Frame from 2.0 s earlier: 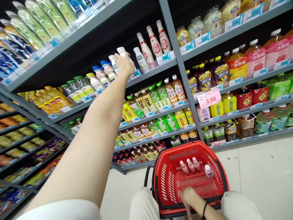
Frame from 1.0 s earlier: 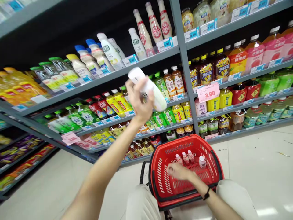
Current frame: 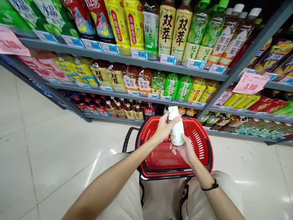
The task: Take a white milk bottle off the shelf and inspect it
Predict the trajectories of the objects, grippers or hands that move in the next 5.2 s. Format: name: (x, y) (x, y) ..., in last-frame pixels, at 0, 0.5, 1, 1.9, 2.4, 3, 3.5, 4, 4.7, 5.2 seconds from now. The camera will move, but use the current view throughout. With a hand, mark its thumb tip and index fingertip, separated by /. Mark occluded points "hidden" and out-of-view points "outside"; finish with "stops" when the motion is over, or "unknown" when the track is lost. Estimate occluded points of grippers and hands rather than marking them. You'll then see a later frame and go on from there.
white soy milk bottle: (176, 126) (179, 130) (177, 132) (175, 132) stops
left hand: (181, 117)/(179, 114) (187, 123)/(183, 119) (186, 124)/(181, 120) (179, 119)/(179, 121) (179, 117)/(179, 120) (179, 118)/(179, 122) stops
right hand: (181, 133)/(173, 134) (180, 137)/(174, 138) (179, 137)/(173, 140) (172, 142)/(174, 137) (170, 144)/(175, 136) stops

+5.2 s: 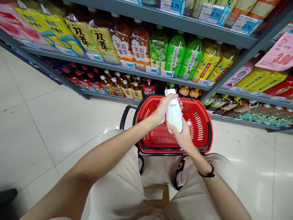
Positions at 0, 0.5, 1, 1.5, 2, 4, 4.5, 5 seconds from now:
white soy milk bottle: (174, 112) (174, 112) (174, 112) (173, 112) (173, 112) (181, 110) (179, 104) (180, 105)
left hand: (180, 95)/(179, 100) (180, 94)/(179, 100) (179, 94)/(179, 100) (179, 95)/(179, 100) (180, 95)/(179, 100) (186, 95)/(184, 102) (183, 90)/(181, 94) (180, 88)/(178, 94)
right hand: (168, 124)/(172, 116) (168, 124)/(172, 116) (168, 124)/(172, 117) (168, 124)/(172, 116) (168, 124)/(171, 117) (176, 120)/(178, 116) unknown

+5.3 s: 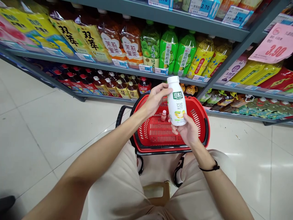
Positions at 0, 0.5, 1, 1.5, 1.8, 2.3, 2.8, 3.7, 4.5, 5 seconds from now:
white soy milk bottle: (177, 101) (178, 103) (178, 103) (179, 103) (179, 104) (179, 106) (181, 106) (184, 108) (182, 108) (183, 110)
left hand: (174, 89)/(172, 90) (177, 95)/(179, 88) (180, 98)/(180, 89) (181, 98)/(178, 89) (182, 100)/(179, 90) (182, 103)/(180, 92) (182, 101)/(181, 93) (182, 99)/(183, 94) (182, 99)/(181, 95) (183, 103)/(179, 97)
right hand: (183, 113)/(173, 112) (187, 112)/(173, 113) (188, 111)/(172, 113) (186, 110)/(175, 110) (181, 112)/(177, 111) (178, 113)/(176, 113) (179, 113)/(177, 113) (196, 112)/(171, 118) (184, 114)/(173, 115) (190, 115)/(172, 116)

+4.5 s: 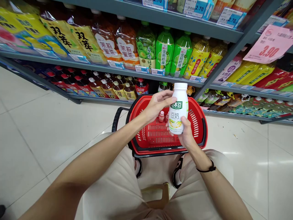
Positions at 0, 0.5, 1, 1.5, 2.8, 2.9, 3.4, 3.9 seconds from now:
white soy milk bottle: (179, 109) (180, 111) (183, 111) (183, 112) (176, 107) (175, 106) (173, 106) (171, 114)
left hand: (178, 100)/(177, 96) (180, 105)/(176, 98) (179, 105)/(179, 97) (179, 106)/(182, 98) (172, 88)/(175, 96) (173, 90)/(175, 96) (174, 90)/(177, 95) (177, 99)/(174, 100)
right hand: (181, 115)/(170, 116) (187, 116)/(169, 117) (193, 114)/(169, 121) (193, 114)/(170, 122) (180, 115)/(172, 114) (178, 115)/(174, 113) (171, 117)/(177, 107) (166, 124)/(170, 113)

